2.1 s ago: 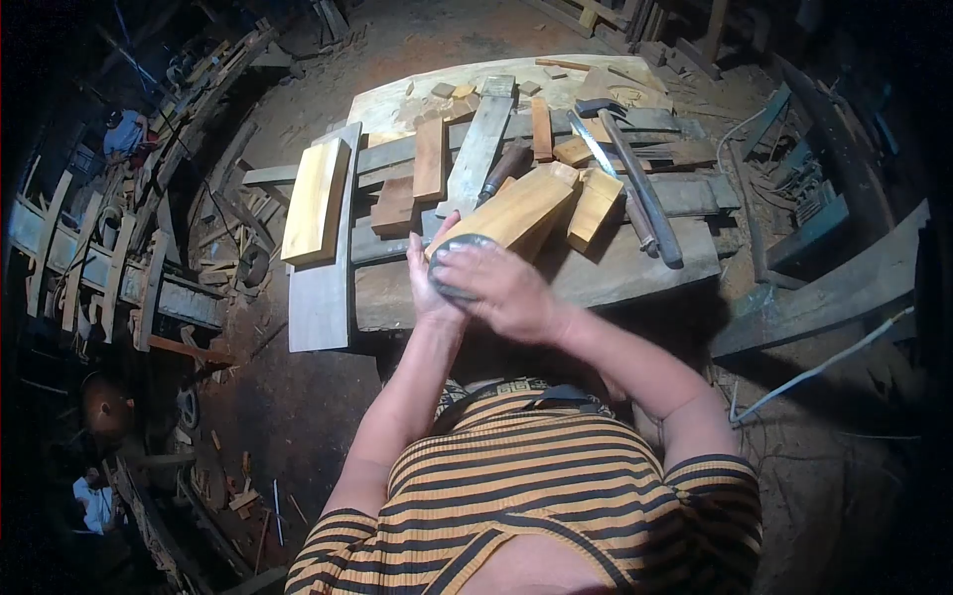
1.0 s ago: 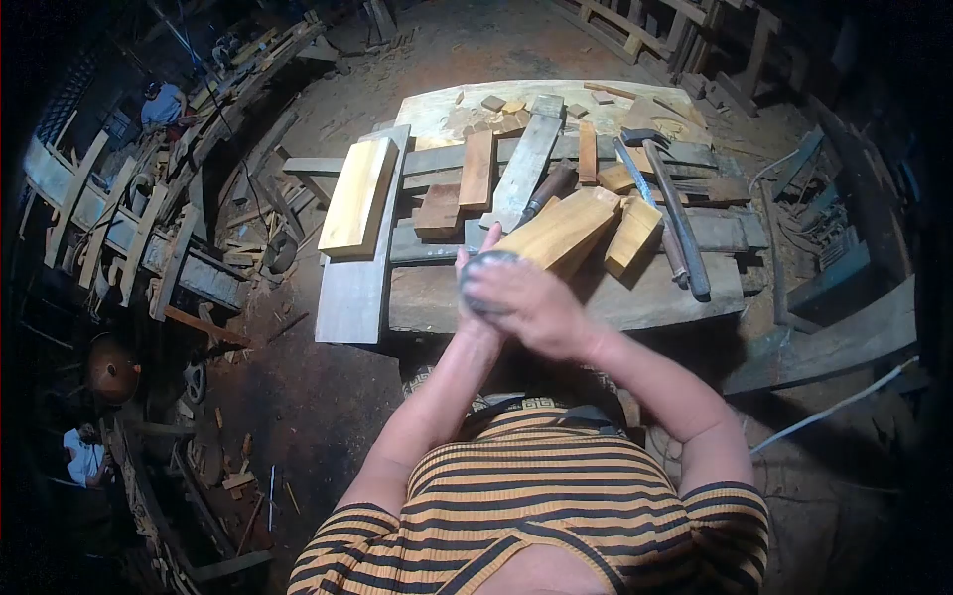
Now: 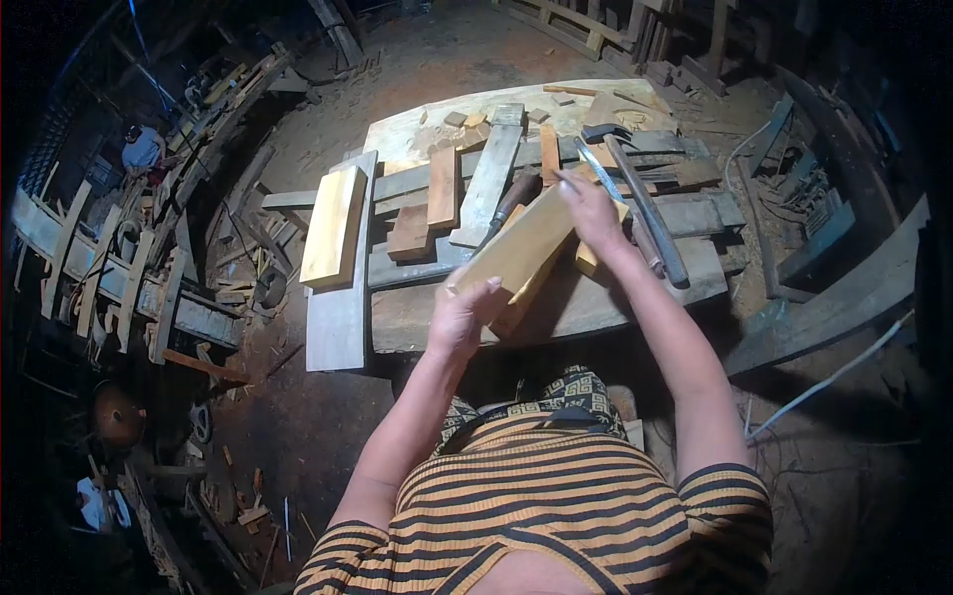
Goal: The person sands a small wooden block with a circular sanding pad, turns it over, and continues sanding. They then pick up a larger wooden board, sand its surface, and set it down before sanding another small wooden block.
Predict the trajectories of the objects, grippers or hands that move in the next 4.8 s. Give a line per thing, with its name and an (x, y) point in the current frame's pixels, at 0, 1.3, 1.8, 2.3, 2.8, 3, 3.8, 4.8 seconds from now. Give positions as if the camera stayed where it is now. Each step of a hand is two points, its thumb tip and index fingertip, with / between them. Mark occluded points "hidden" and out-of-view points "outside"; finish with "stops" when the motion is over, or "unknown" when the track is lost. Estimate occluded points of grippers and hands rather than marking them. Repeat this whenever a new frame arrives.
round dark sanding pad: (578, 187) (489, 296) (480, 293) (487, 250) (520, 221) (475, 314) (623, 233) (624, 235)
long pale wooden board: (517, 250) (535, 241) (532, 240) (501, 263) (493, 266) (499, 257) (327, 210) (325, 209)
left hand: (490, 280)/(488, 264) (463, 276)/(481, 272) (460, 289)/(482, 276) (447, 272)/(492, 275) (442, 278)/(482, 276) (441, 280)/(482, 278) (336, 233)/(319, 215) (451, 184)/(440, 185)
right hand: (560, 188)/(554, 176) (493, 331)/(471, 308) (489, 326)/(464, 301) (482, 279)/(468, 251) (508, 237)/(502, 227) (488, 343)/(464, 323) (621, 261)/(619, 238) (620, 262)/(622, 237)

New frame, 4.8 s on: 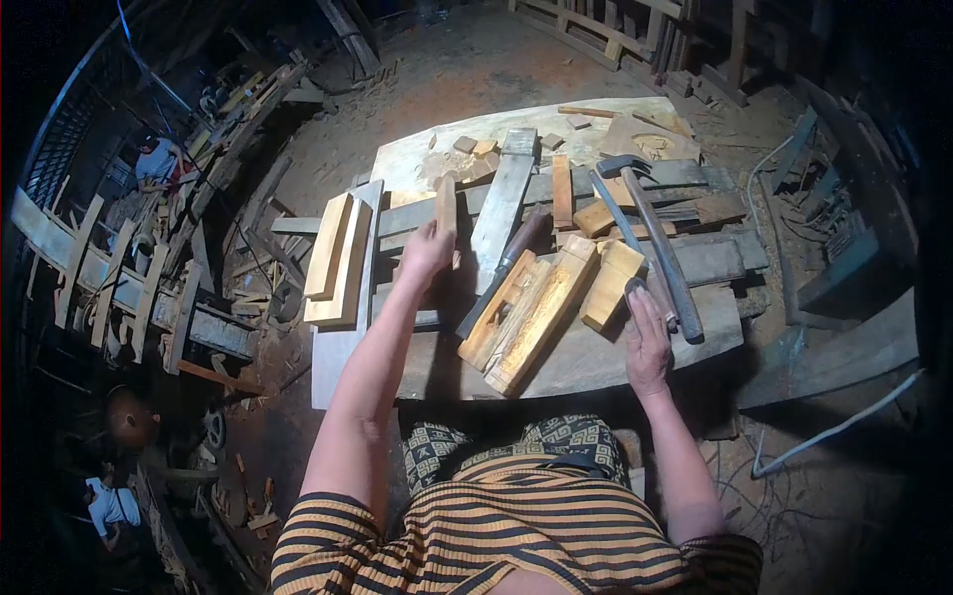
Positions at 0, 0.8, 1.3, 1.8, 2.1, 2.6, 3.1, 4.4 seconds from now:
round dark sanding pad: (636, 293) (570, 248) (583, 247) (587, 260) (509, 367) (532, 348) (531, 343) (568, 327)
small brown wooden block: (445, 213) (534, 308) (541, 306) (548, 308) (563, 295) (588, 296) (584, 298) (557, 293)
left hand: (453, 228)/(444, 225) (500, 307)/(538, 306) (501, 305)/(541, 309) (521, 310)/(542, 316) (508, 308)/(524, 306) (508, 305)/(546, 305) (494, 303)/(548, 307) (558, 366)/(521, 295)
right hand: (630, 323)/(634, 296) (560, 277)/(553, 254) (583, 264)/(574, 243) (581, 283)/(573, 263) (512, 398)/(494, 376) (527, 382)/(516, 358) (529, 378)/(516, 354) (559, 358)/(547, 335)

